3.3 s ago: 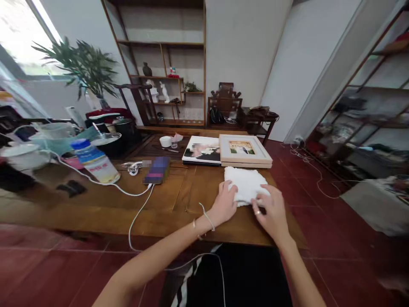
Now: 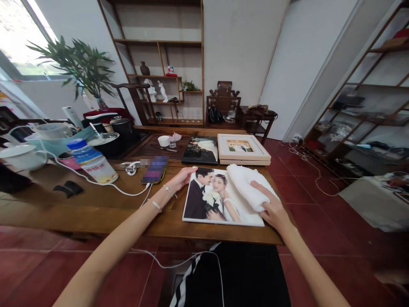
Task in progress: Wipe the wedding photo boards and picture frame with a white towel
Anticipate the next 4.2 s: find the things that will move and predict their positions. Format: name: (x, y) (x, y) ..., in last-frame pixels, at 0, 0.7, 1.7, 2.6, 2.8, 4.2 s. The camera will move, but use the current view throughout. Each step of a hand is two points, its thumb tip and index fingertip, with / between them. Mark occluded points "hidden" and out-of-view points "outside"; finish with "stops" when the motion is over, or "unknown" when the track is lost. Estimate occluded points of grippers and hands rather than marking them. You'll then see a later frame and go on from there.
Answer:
white towel: (251, 185) (259, 176) (247, 186) (251, 206) (251, 210) (245, 192)
left hand: (199, 170)/(199, 171) (206, 185)/(202, 172) (203, 192)/(206, 180) (204, 193)/(206, 180) (204, 192)/(207, 180) (201, 190)/(206, 181)
right hand: (262, 205)/(261, 212) (265, 198)/(255, 196) (247, 203)/(236, 202) (251, 227)/(241, 228) (255, 235)/(242, 234) (246, 212)/(236, 211)

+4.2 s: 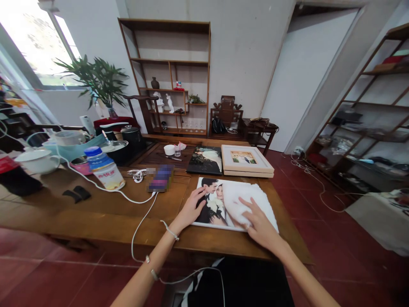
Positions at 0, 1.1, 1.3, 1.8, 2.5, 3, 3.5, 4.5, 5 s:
white towel: (249, 205) (242, 214) (238, 191) (239, 215) (240, 214) (231, 187) (260, 213) (243, 200) (247, 198)
right hand: (250, 226)/(240, 224) (244, 236)/(233, 235) (236, 204)/(225, 199) (240, 235)/(227, 232) (238, 234)/(227, 230) (227, 202)/(216, 196) (256, 228)/(246, 225) (232, 213)/(223, 206) (242, 211)/(234, 209)

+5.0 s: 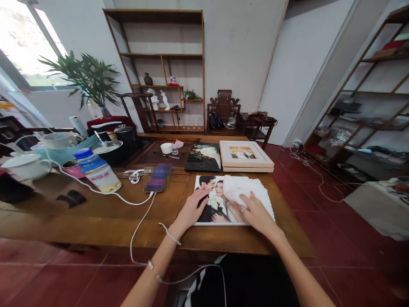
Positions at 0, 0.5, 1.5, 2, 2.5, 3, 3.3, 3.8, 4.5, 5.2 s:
white towel: (248, 194) (216, 178) (248, 181) (250, 215) (246, 190) (242, 195) (244, 182) (240, 204) (253, 208) (248, 195)
right hand: (243, 207)/(234, 205) (215, 188)/(210, 190) (249, 192)/(243, 194) (256, 240)/(248, 243) (242, 205)/(234, 202) (243, 210)/(235, 209) (240, 190)/(234, 190) (246, 224)/(238, 225) (254, 230)/(247, 231) (243, 209)/(236, 207)

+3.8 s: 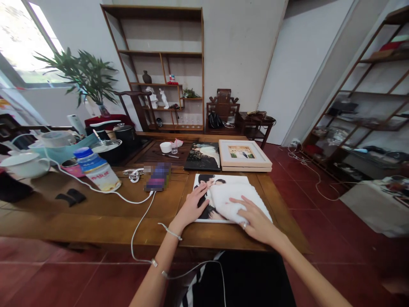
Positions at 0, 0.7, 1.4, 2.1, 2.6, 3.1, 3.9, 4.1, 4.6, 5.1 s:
white towel: (239, 202) (252, 206) (246, 194) (243, 180) (237, 198) (234, 193) (233, 180) (233, 195) (251, 191) (243, 212)
right hand: (245, 222)/(236, 222) (252, 228)/(245, 229) (242, 207)/(235, 206) (239, 188)/(232, 187) (237, 215)/(228, 212) (229, 208)/(222, 206) (226, 189)/(220, 185) (228, 213)/(221, 210) (247, 205)/(241, 203) (248, 234)/(240, 236)

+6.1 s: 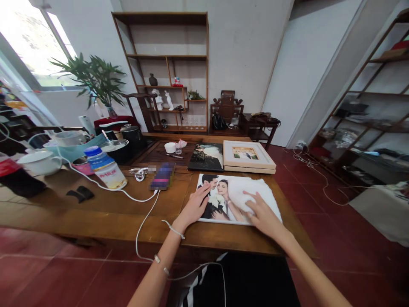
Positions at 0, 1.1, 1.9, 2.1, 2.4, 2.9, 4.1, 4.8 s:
white towel: (253, 198) (235, 184) (242, 190) (225, 212) (239, 204) (214, 176) (250, 179) (255, 203)
left hand: (208, 198)/(214, 187) (208, 197)/(214, 187) (208, 194)/(211, 183) (205, 192)/(207, 179) (211, 198)/(214, 188) (212, 201)/(216, 192) unknown
right hand: (252, 213)/(244, 212) (230, 194)/(222, 190) (233, 204)/(225, 198) (221, 235)/(212, 234) (237, 219)/(229, 216) (206, 184)/(206, 188) (246, 186)/(248, 190) (257, 221)/(253, 223)

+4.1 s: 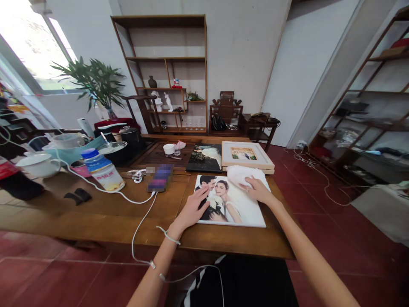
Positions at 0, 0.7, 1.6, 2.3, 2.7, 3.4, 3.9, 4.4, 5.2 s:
white towel: (248, 180) (253, 205) (241, 204) (240, 213) (234, 181) (237, 207) (222, 192) (241, 190) (252, 184)
right hand: (244, 187)/(246, 191) (255, 222)/(251, 224) (240, 222)/(234, 223) (237, 232)/(228, 233) (227, 189)/(224, 191) (234, 224)/(225, 222) (222, 211)/(214, 210) (232, 194)/(231, 199) (246, 188)/(245, 192)

